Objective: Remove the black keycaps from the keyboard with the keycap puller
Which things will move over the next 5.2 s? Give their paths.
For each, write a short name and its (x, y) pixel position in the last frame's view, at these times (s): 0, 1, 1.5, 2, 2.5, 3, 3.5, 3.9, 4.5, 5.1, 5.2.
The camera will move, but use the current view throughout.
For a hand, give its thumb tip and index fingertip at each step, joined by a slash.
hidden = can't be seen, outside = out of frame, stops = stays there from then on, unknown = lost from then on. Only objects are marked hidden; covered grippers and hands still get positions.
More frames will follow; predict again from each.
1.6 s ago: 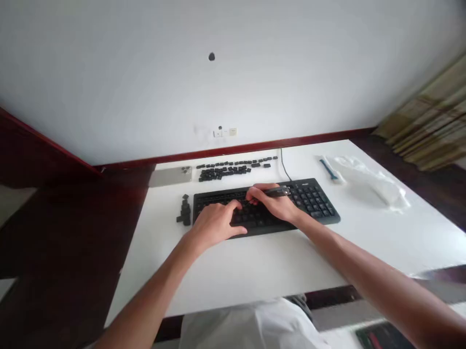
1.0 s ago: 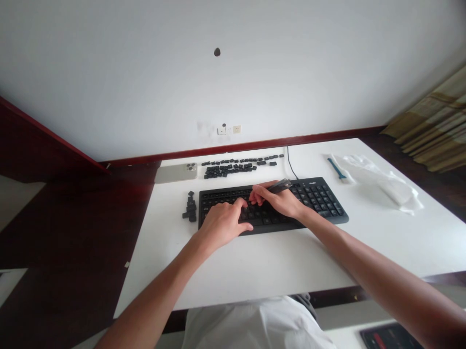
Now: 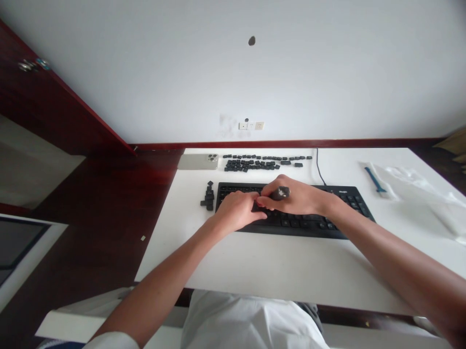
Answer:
black keycap puller: (279, 194) (287, 246) (273, 254) (273, 258) (270, 255) (269, 258) (271, 257) (271, 258) (270, 273) (292, 229) (302, 210)
left hand: (265, 216)/(260, 208) (255, 207)/(265, 194) (285, 192)/(293, 202) (298, 216)/(307, 228) (294, 207)/(307, 227) (294, 206)/(308, 226) (292, 207)/(306, 225) (292, 207)/(304, 225) (294, 216)/(298, 233) (268, 171)/(273, 187) (269, 171)/(271, 186)
right hand: (259, 203)/(266, 212) (264, 229)/(269, 233) (257, 242)/(268, 246) (258, 242)/(264, 246) (256, 237)/(264, 242) (256, 237)/(263, 243) (257, 235)/(267, 242) (258, 236)/(267, 243) (254, 254)/(264, 257) (268, 215)/(288, 226) (274, 199)/(296, 212)

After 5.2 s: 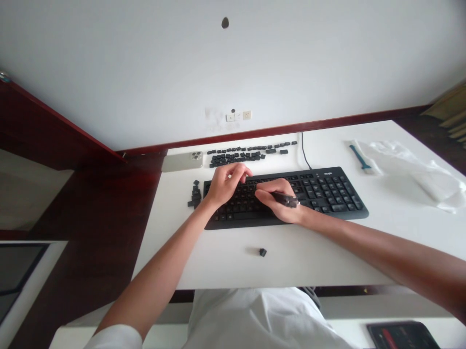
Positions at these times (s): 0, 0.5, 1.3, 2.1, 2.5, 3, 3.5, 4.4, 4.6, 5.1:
black keycap puller: (283, 199) (282, 206) (305, 181) (311, 171) (310, 169) (308, 170) (308, 164) (301, 166) (296, 168) (294, 171)
small black keycap: (262, 252) (262, 252) (243, 167) (243, 173) (240, 167) (238, 163) stops
left hand: (247, 163)/(252, 177) (277, 276)/(269, 249) (244, 169)/(246, 171) (241, 172)/(241, 174) (236, 165)/(240, 170) (234, 160)/(238, 163) (238, 164)/(238, 165) (260, 171)/(259, 177) (250, 175)/(250, 174) (251, 190)/(253, 183)
right hand: (255, 191)/(278, 202) (257, 195)/(280, 204) (287, 165)/(307, 177) (292, 161)/(314, 171) (292, 160)/(314, 170) (288, 160)/(307, 172) (287, 155)/(289, 169) (276, 167)/(273, 169) (274, 171)/(268, 174) (271, 177)/(268, 178)

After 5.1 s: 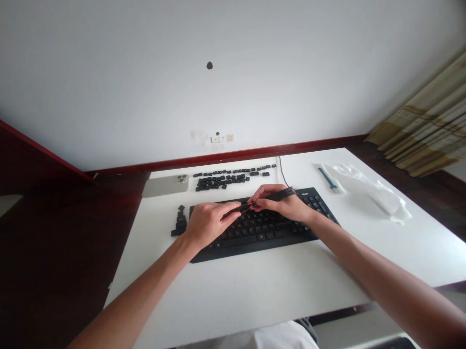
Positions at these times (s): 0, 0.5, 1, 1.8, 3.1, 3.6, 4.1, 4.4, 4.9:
black keycap puller: (277, 196) (278, 196) (277, 198) (276, 204) (278, 236) (277, 243) (275, 252) stops
left hand: (239, 214)/(240, 207) (242, 219)/(236, 216) (254, 252)/(245, 224) (254, 252)/(243, 225) (252, 244)/(239, 226) (254, 243)/(240, 227) (255, 243)/(239, 229) (252, 242)/(239, 229) (250, 240)/(242, 225)
right hand: (257, 202)/(254, 203) (257, 206)/(255, 202) (259, 212)/(256, 207) (257, 220)/(252, 217) (258, 239)/(252, 242) (262, 251)/(256, 248) (257, 254)/(266, 251) (250, 246)/(263, 246) (246, 240)/(261, 245)

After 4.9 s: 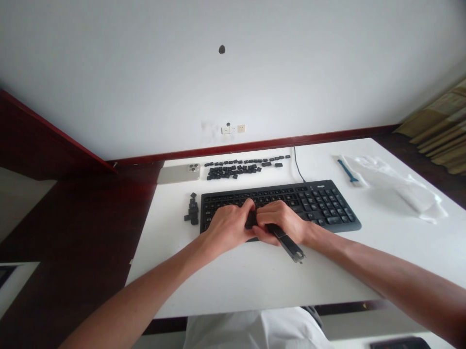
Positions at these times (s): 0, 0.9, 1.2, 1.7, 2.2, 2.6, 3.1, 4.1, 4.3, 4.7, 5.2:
black keycap puller: (285, 241) (284, 221) (274, 210) (271, 201) (273, 206) (272, 201) (267, 203) (276, 201) (274, 186) (272, 186) (273, 192)
left hand: (260, 228)/(252, 214) (263, 231)/(253, 214) (259, 223)/(252, 209) (250, 209)/(245, 208) (247, 206)/(244, 211) (249, 207)/(248, 211) (255, 214)/(246, 222) (254, 213)/(251, 216) (254, 215)/(256, 212) (255, 214)/(255, 213) (255, 214)/(252, 213)
right hand: (257, 229)/(272, 234) (253, 215)/(270, 225) (247, 209)/(260, 220) (246, 203)/(264, 212) (248, 205)/(265, 213) (247, 201)/(260, 210) (244, 203)/(255, 201) (246, 195)/(251, 201) (255, 186)/(258, 198) (258, 186)/(254, 189) (257, 193)/(256, 200)

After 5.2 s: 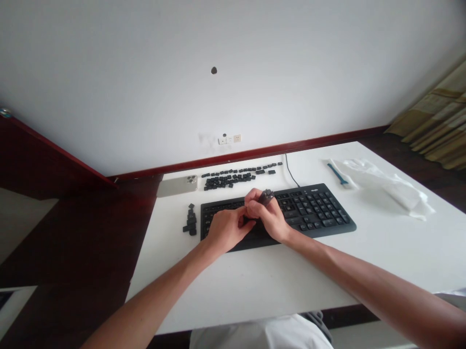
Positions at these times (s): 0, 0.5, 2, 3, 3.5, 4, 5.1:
black keycap puller: (264, 199) (256, 195) (257, 202) (261, 220) (260, 222) (260, 221) (265, 224)
right hand: (249, 201)/(249, 208) (252, 200)/(244, 205) (248, 209)/(245, 217) (240, 216)/(247, 231) (238, 219)/(246, 232) (237, 218)/(248, 232) (240, 219)/(251, 233)

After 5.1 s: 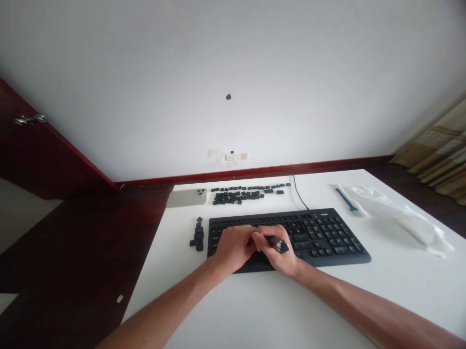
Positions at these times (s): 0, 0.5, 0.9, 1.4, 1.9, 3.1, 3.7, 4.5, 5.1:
black keycap puller: (276, 243) (276, 238) (276, 240) (281, 235) (277, 244) (277, 251) (282, 239) (274, 247) (275, 248)
small black keycap: hidden hidden hidden hidden hidden hidden (234, 216) (244, 210) (251, 206)
left hand: (255, 238)/(254, 245) (255, 237)/(254, 243) (256, 238)/(251, 245) (259, 239)/(255, 244) (256, 238)/(259, 243) (258, 238)/(260, 242) (248, 217)/(249, 216) (252, 203)/(255, 207) (250, 198)/(252, 200)
right hand: (251, 235)/(261, 251) (254, 228)/(271, 244) (255, 229)/(269, 246) (258, 226)/(269, 245) (253, 237)/(261, 250) (253, 241)/(272, 254) (268, 221)/(285, 235) (264, 230)/(279, 242) (262, 230)/(280, 242)

